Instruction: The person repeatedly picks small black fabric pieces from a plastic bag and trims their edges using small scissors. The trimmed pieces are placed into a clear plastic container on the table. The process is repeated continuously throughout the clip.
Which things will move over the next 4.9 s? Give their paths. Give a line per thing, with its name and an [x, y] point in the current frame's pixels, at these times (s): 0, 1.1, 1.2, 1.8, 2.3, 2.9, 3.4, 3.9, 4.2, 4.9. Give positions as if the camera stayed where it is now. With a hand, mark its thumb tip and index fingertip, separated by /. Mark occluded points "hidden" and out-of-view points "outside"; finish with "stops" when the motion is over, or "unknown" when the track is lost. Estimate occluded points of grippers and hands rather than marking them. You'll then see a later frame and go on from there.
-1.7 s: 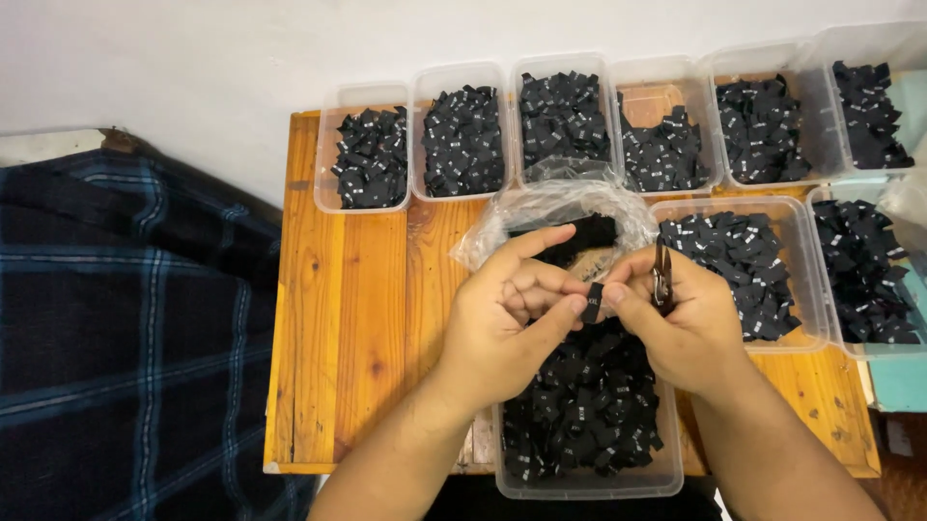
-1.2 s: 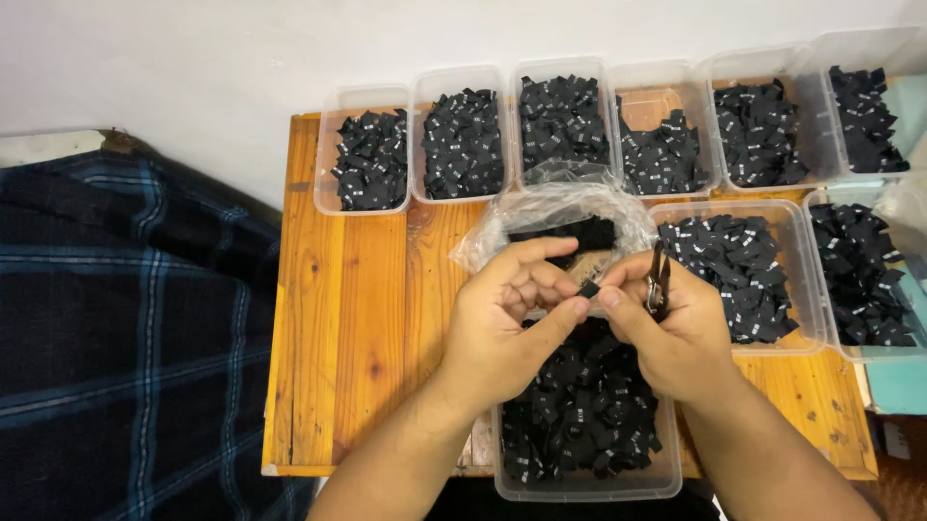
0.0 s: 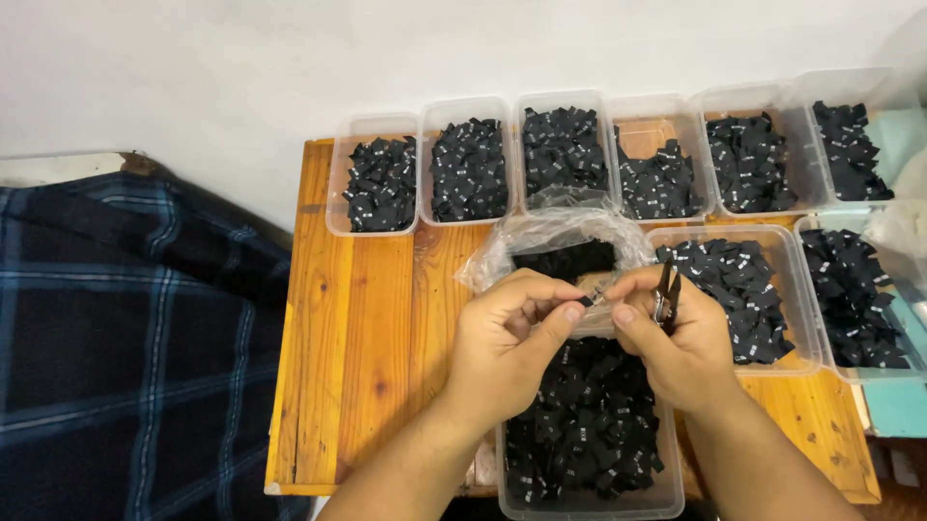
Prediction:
small black thread snips: [666, 297] [597, 321] [598, 322] [593, 320] [627, 298] [674, 278] [667, 285] [660, 280] stops
small black fabric label: [587, 301] [585, 314] [587, 317] [582, 315] [563, 284] [523, 251] [448, 199] hidden hidden hidden
left hand: [577, 303]/[580, 287] [579, 322]/[581, 317] [583, 325]/[582, 320] [579, 324]/[581, 321] [546, 291]/[566, 276] [514, 259]/[519, 241] [449, 205]/[447, 197] [505, 260]/[515, 250] [540, 343]/[557, 350] [541, 337]/[552, 335]
right hand: [619, 305]/[610, 292] [599, 334]/[604, 355] [600, 334]/[605, 355] [596, 333]/[605, 357] [632, 307]/[599, 326] [680, 290]/[637, 296] [670, 299]/[632, 303] [662, 294]/[629, 299] [673, 290]/[637, 294] [671, 290]/[635, 293]

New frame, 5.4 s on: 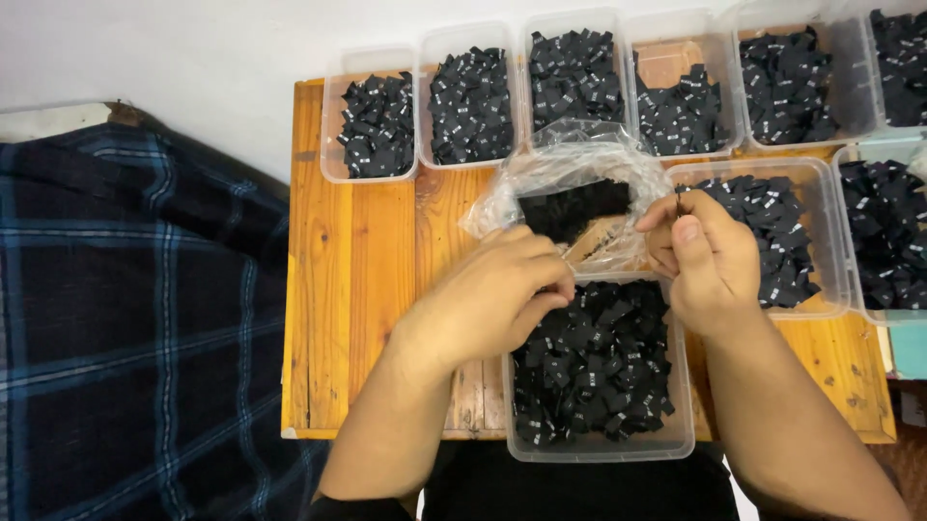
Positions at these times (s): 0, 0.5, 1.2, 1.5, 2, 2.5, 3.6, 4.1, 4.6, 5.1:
small black thread snips: [679, 210] [675, 219] [661, 270] [670, 269] [703, 232] [710, 241] [690, 229] [682, 233] [664, 216] [662, 205]
small black fabric label: hidden [570, 302] [603, 267] [612, 250] hidden hidden [589, 219] [597, 218] stops
left hand: [561, 302]/[565, 304] [567, 308]/[574, 308] [588, 269]/[583, 271] [616, 269]/[615, 230] [583, 222]/[587, 228] [573, 221]/[569, 236] [582, 230]/[578, 220] [596, 222]/[595, 213] [589, 230]/[588, 222] [598, 232]/[591, 210]
right hand: [684, 220]/[647, 230] [667, 240]/[640, 232] [608, 271]/[630, 278] [615, 244]/[627, 243] [652, 220]/[664, 214] [667, 225]/[668, 223] [645, 223]/[649, 216] [639, 236]/[638, 223] [619, 223]/[618, 204] [616, 214]/[618, 205]

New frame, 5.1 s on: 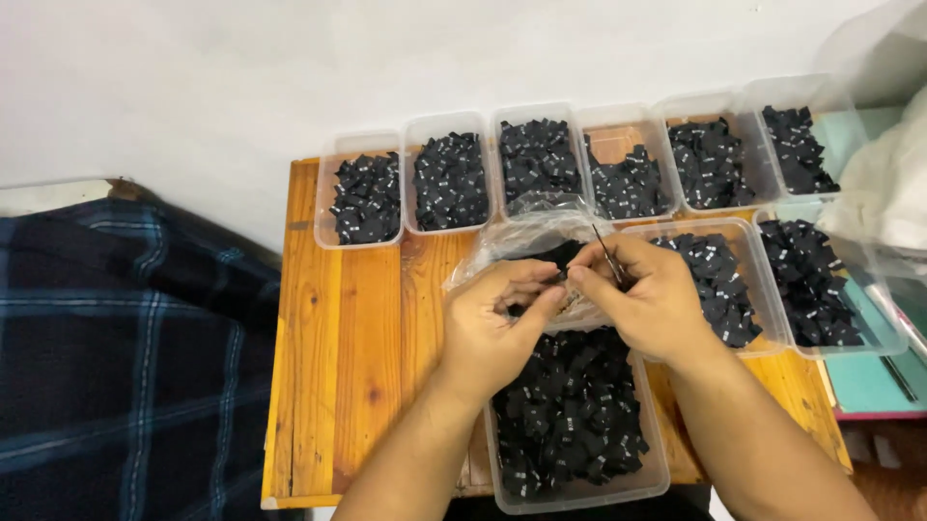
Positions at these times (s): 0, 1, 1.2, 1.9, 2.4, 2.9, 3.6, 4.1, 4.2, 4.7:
small black thread snips: [613, 262] [611, 276] [604, 279] [575, 288] [584, 288] [613, 282] [625, 270] [614, 286] [615, 287] [644, 270]
small black fabric label: [562, 275] [557, 280] [558, 282] [544, 281] [546, 283] [562, 294] [571, 275] [564, 287] [563, 289] [590, 267]
left hand: [561, 285]/[554, 267] [557, 286]/[551, 261] [556, 286]/[557, 267] [534, 279]/[543, 275] [545, 289]/[548, 279] [562, 299]/[553, 252] [542, 291]/[550, 247] [573, 313]/[573, 267] [570, 313]/[572, 272] [530, 340]/[539, 329]
right hand: [576, 271]/[577, 263] [574, 278]/[574, 274] [570, 280]/[569, 276] [576, 294]/[562, 297] [577, 302]/[575, 289] [575, 287]/[571, 282] [592, 273]/[591, 270] [583, 289]/[579, 285] [583, 291]/[579, 285] [608, 265]/[605, 262]

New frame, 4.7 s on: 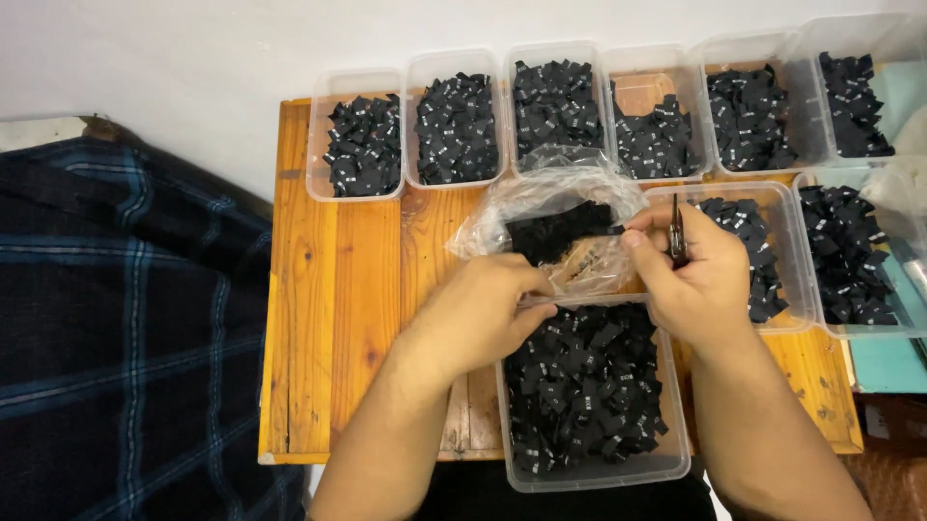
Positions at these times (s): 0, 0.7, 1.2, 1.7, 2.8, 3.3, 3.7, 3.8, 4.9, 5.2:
small black thread snips: [676, 236] [649, 241] [645, 249] [590, 271] stops
small black fabric label: [614, 230] [583, 249] [571, 250] [568, 258] stops
left hand: [543, 310]/[553, 297] [574, 266]/[568, 220] [568, 254]/[571, 238] [556, 259]/[564, 254] [561, 258]/[568, 251] [565, 262]/[567, 253] [566, 261]/[568, 253] [565, 261]/[570, 251] [572, 266]/[573, 255] [571, 267]/[572, 256]
right hand: [635, 229]/[632, 225] [606, 247]/[606, 240] [624, 255]/[604, 243] [599, 278]/[584, 285] [600, 279]/[588, 290] [599, 283]/[589, 294] [599, 282]/[589, 296] [598, 284]/[592, 296] [604, 279]/[593, 294] [607, 279]/[593, 292]

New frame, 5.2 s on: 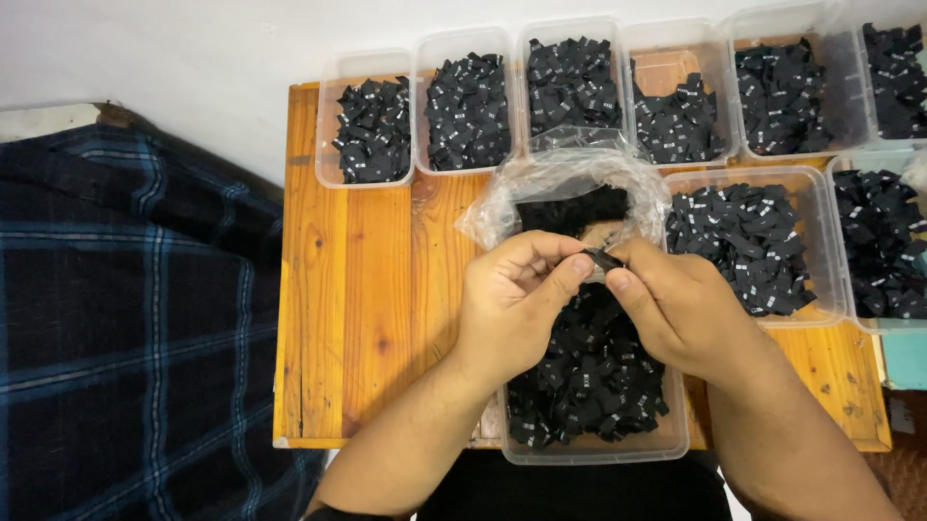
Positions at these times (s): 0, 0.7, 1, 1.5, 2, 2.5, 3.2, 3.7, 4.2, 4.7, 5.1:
small black thread snips: [605, 260] [638, 240] [662, 257] [663, 264] [667, 270] [672, 277] [674, 266] [674, 263] [653, 266] [604, 271] [601, 273]
small black fabric label: [588, 252] [589, 256] [578, 249] [585, 261] [601, 274] [598, 268] [606, 269] [599, 262] [585, 256] stops
left hand: [587, 256]/[588, 244] [584, 255]/[591, 244] [573, 253]/[580, 238] [581, 277]/[587, 270] [596, 285]/[582, 249] [585, 267]/[576, 237] [612, 273]/[607, 252] [587, 264]/[594, 256] [582, 262]/[585, 249] [576, 263]/[582, 260] [575, 268]/[581, 266]
right hand: [624, 269]/[609, 283] [648, 248]/[619, 265] [621, 268]/[619, 248] [616, 268]/[610, 255] [613, 280]/[610, 267] [611, 272]/[610, 249] [617, 270]/[613, 262] [617, 265]/[614, 257] [650, 269]/[608, 259] [611, 281]/[600, 286] [608, 285]/[600, 292]

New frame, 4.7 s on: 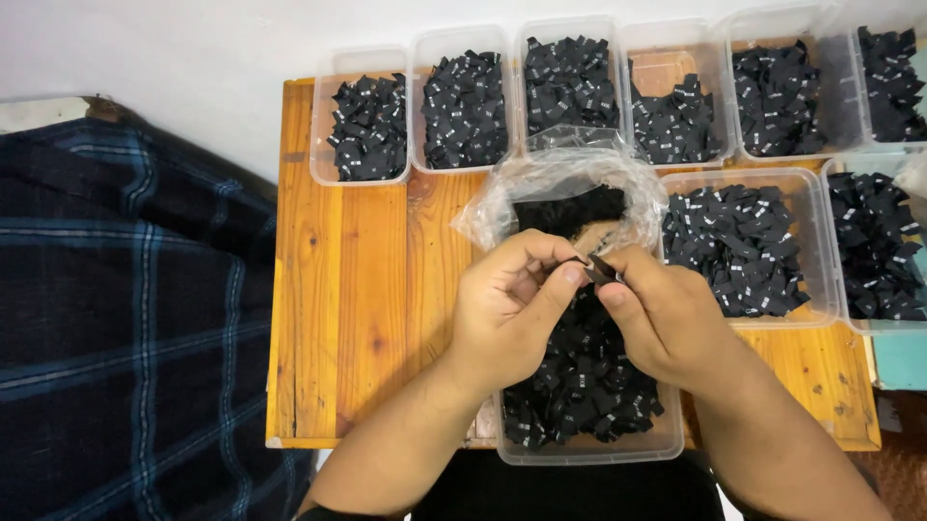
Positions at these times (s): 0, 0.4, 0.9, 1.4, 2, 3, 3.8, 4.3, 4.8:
small black thread snips: [601, 272] [598, 274] [599, 273] [600, 273] [598, 275] [658, 249] [661, 246] stops
small black fabric label: [582, 262] [581, 264] [584, 266] [583, 266] [584, 271] [576, 240] hidden hidden hidden
left hand: [574, 264]/[580, 261] [573, 270]/[579, 267] [577, 269]/[580, 269] [580, 268]/[583, 262] [586, 273]/[588, 270] [568, 258]/[581, 232] [450, 164]/[454, 154] [552, 295]/[559, 286] [549, 286]/[549, 284]
right hand: [608, 283]/[597, 287] [606, 287]/[597, 293] [609, 285]/[596, 294] [613, 283]/[597, 294] [609, 288]/[596, 297] [643, 244]/[626, 240] [618, 250]/[625, 237] [620, 244]/[623, 237] [618, 241]/[621, 234]

